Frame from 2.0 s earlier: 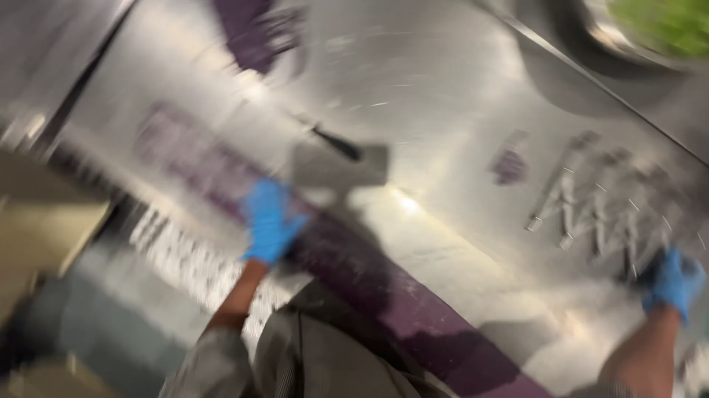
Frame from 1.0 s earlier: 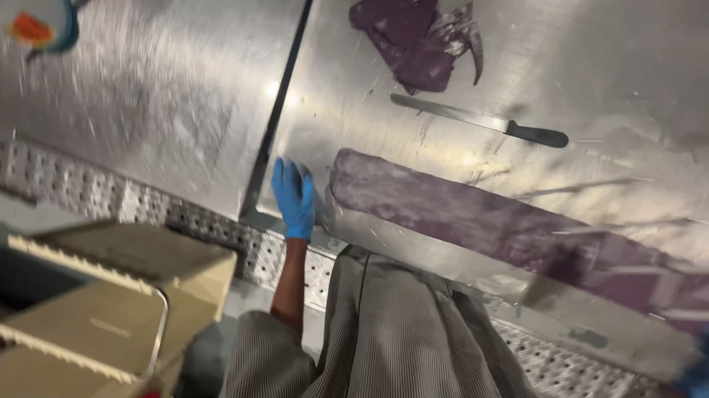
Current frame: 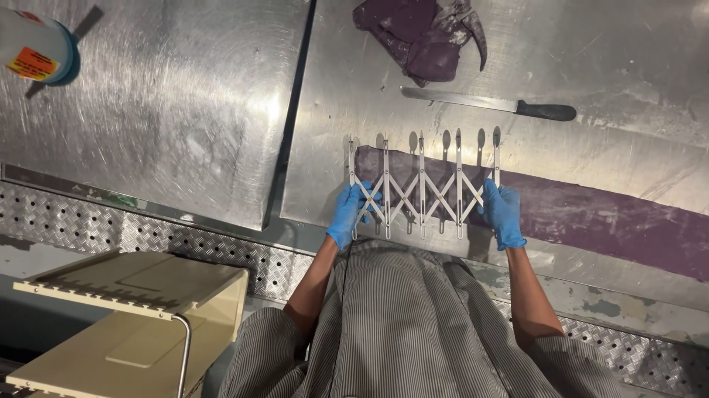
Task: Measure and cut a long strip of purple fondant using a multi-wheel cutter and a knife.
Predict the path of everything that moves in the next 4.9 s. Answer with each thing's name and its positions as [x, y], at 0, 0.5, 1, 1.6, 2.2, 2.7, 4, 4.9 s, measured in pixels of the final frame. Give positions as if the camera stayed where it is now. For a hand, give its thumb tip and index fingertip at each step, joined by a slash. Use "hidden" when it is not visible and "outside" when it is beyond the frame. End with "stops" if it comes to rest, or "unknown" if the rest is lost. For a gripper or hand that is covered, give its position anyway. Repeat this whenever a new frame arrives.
metal accordion multi-wheel cutter: [422, 188] [420, 188] [418, 184] [416, 178] [417, 175] [416, 174] [418, 194] [453, 302]
left hand: [355, 185]/[368, 185] [355, 184]/[368, 184] [353, 194]/[365, 199] [351, 189]/[362, 192] [350, 184]/[363, 189] [351, 183]/[364, 188] [354, 205]/[368, 209] [393, 315]/[405, 319]
right hand: [487, 179]/[484, 197] [491, 179]/[482, 198] [489, 172]/[482, 196] [487, 166]/[478, 187] [488, 165]/[479, 184] [488, 166]/[478, 184] [490, 188]/[481, 213] [521, 293]/[513, 314]

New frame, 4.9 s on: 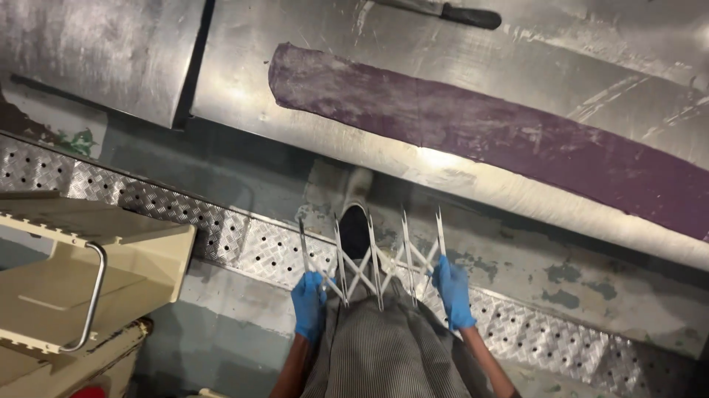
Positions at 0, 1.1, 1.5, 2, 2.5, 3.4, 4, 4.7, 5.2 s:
metal accordion multi-wheel cutter: [374, 263] [482, 159] [480, 154] [478, 167] [473, 229] [578, 227] [617, 198] [612, 192] [607, 209]
left hand: [311, 272]/[324, 278] [414, 166]/[425, 173] [411, 163]/[423, 172] [411, 182]/[422, 193] [408, 243]/[420, 248] [502, 230]/[511, 233] [550, 199]/[563, 205] [544, 198]/[556, 202] [548, 221]/[553, 226]
right hand: [444, 256]/[437, 279] [556, 154]/[544, 174] [555, 152]/[538, 170] [551, 171]/[538, 195] [546, 227]/[534, 250] [659, 239]/[639, 256] [691, 200]/[667, 214] [687, 192]/[665, 208] [676, 214]/[657, 233]

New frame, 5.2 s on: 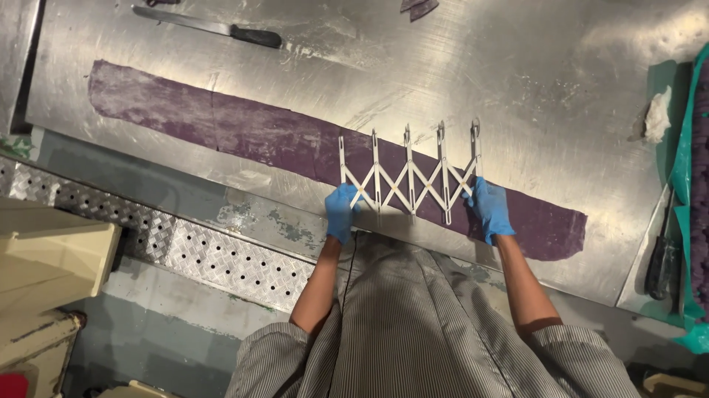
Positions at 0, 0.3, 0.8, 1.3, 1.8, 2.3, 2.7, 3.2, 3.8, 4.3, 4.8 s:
metal accordion multi-wheel cutter: [410, 174] [404, 220] [397, 270] [458, 276] [530, 239] [535, 221] [538, 220] [535, 223] [518, 273] [507, 325] [524, 220]
left hand: [349, 186]/[358, 192] [338, 224]/[351, 231] [331, 273]/[344, 278] [387, 283]/[394, 281] [457, 238]/[466, 235] [466, 226]/[476, 226] [465, 225]/[477, 226] [459, 225]/[471, 230] [446, 272]/[456, 276] [433, 320]/[444, 324] [445, 226]/[456, 226]
right hand: [478, 177]/[467, 197] [471, 223]/[458, 239] [461, 275]/[448, 289] [526, 292]/[512, 306] [599, 251]/[577, 261] [600, 224]/[579, 234] [601, 220]/[578, 233] [599, 231]/[580, 247] [578, 279]/[562, 291] [567, 330]/[552, 343] [597, 230]/[579, 240]

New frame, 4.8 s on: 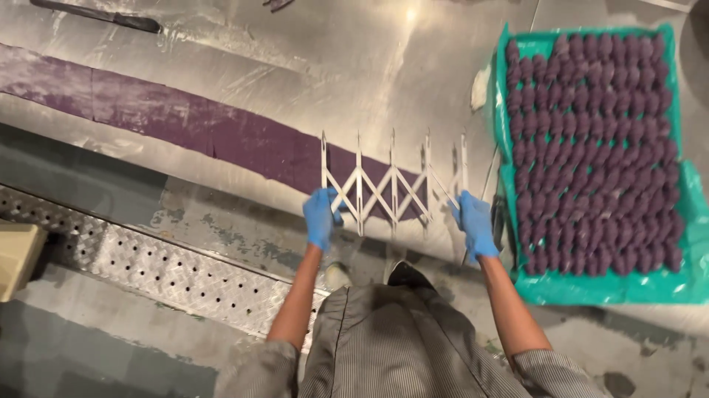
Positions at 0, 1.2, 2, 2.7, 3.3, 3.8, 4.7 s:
metal accordion multi-wheel cutter: [393, 182] [380, 66] stops
black-handled chef's knife: [497, 199] [455, 222] [420, 203] [413, 219] [418, 277] [479, 290] [297, 153]
small purple fondant offcut: hidden hidden [428, 185] [428, 185] [429, 200] [435, 194] outside
left hand: [324, 191]/[337, 192] [400, 188]/[405, 170] [400, 179]/[407, 164] [445, 174]/[460, 150] [416, 191]/[427, 174] [432, 186]/[435, 184] [217, 134]/[231, 118]
right hand: [464, 193]/[453, 205] [443, 257]/[467, 244] [414, 244]/[425, 238] [407, 254]/[416, 260] [411, 322]/[417, 324] [450, 324]/[453, 327] [293, 189]/[292, 190]

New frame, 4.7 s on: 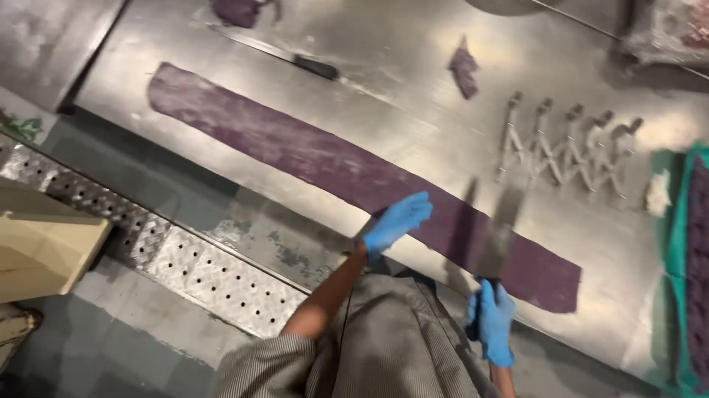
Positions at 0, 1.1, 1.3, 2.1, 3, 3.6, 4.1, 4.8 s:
black-handled chef's knife: [496, 249] [273, 129] [228, 125] [197, 106] [204, 83] [212, 166] [249, 156] [182, 95]
thin purple fondant sliver: hidden hidden hidden hidden hidden [206, 94] outside hidden
left hand: [426, 218]/[428, 196] [30, 82]/[44, 81] [165, 110]/[170, 105] [202, 118]/[202, 115] [202, 112]/[202, 94] [205, 109]/[204, 105] outside [197, 97]/[207, 77]
right hand: [485, 283]/[476, 280] [261, 169]/[266, 172] [210, 161]/[235, 140] [186, 144]/[198, 117] [193, 124]/[207, 102] [190, 203]/[210, 182] [217, 192]/[242, 179] [146, 123]/[176, 115]

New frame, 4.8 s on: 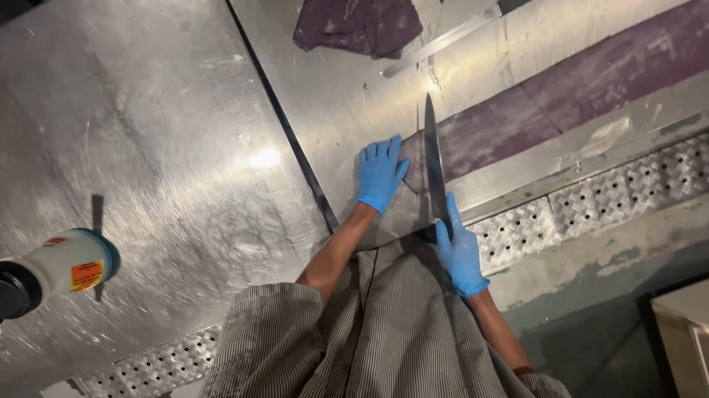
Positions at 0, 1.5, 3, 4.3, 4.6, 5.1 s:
black-handled chef's knife: [435, 171] [415, 170] [416, 170] [572, 139] [472, 135] [451, 139]
left hand: [406, 163]/[398, 139] [400, 167]/[395, 143] [401, 154]/[395, 140] [499, 82]/[496, 75] [450, 179]/[435, 155] [439, 181]/[435, 168]
right hand: [439, 222]/[455, 192] [418, 218]/[434, 188] [416, 212]/[430, 183] [558, 187]/[581, 162] [495, 183]/[498, 150] [477, 186]/[475, 155]

